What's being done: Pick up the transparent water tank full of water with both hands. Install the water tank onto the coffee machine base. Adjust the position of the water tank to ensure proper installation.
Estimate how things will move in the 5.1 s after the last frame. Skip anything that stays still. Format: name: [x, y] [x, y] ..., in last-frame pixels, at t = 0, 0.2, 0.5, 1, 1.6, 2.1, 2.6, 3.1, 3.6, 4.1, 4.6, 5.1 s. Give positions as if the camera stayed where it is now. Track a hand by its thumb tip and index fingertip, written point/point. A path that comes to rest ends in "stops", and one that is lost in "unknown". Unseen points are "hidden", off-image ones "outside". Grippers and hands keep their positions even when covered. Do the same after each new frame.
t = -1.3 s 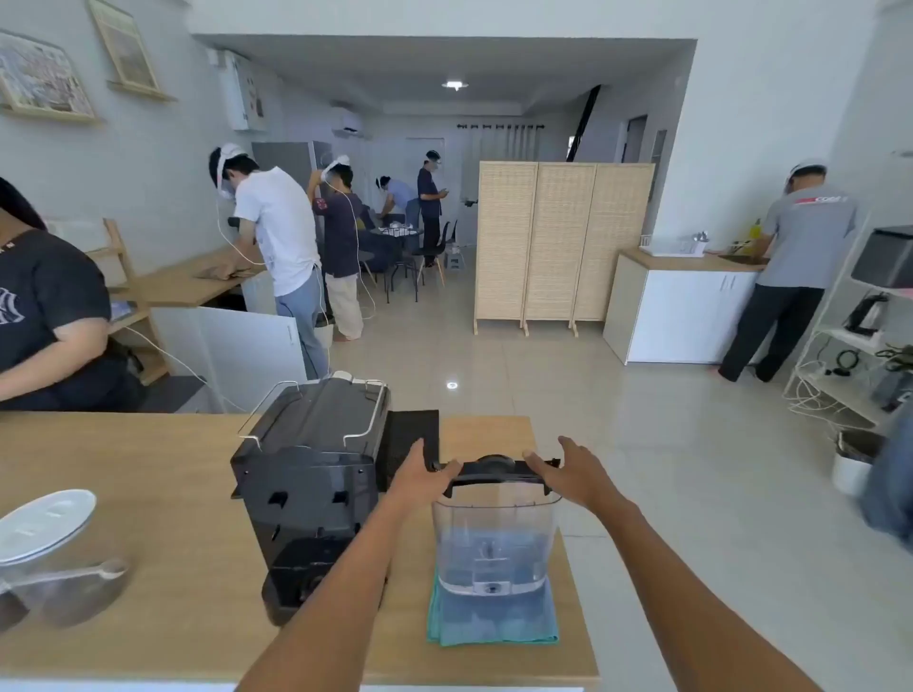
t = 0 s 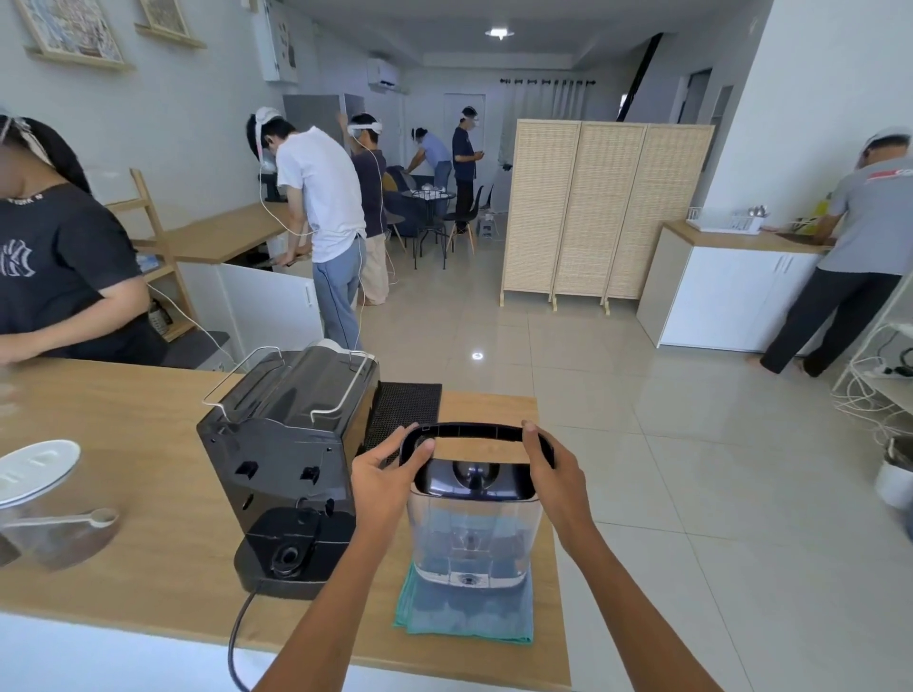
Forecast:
transparent water tank with black lid: [474, 519] [473, 518] [474, 517] [472, 515] [471, 517] [474, 512] [473, 513] [464, 509] [363, 512] [247, 490] [238, 490] [244, 496]
left hand: [430, 441]/[415, 428] [405, 421]/[419, 430] [413, 430]/[419, 419] [443, 470]/[427, 428] [437, 469]/[431, 433] [451, 488]/[420, 438] [453, 500]/[422, 442] [446, 509]/[412, 436] [331, 518]/[298, 435] [220, 478]/[190, 407] [213, 482]/[189, 419] [220, 491]/[189, 429]
right hand: [527, 424]/[517, 423] [530, 422]/[519, 445] [524, 432]/[524, 416] [506, 477]/[529, 428] [517, 468]/[516, 436] [516, 477]/[534, 438] [498, 498]/[527, 442] [490, 521]/[520, 440] [387, 525]/[430, 431] [271, 498]/[340, 415] [253, 488]/[330, 418] [256, 497]/[340, 431]

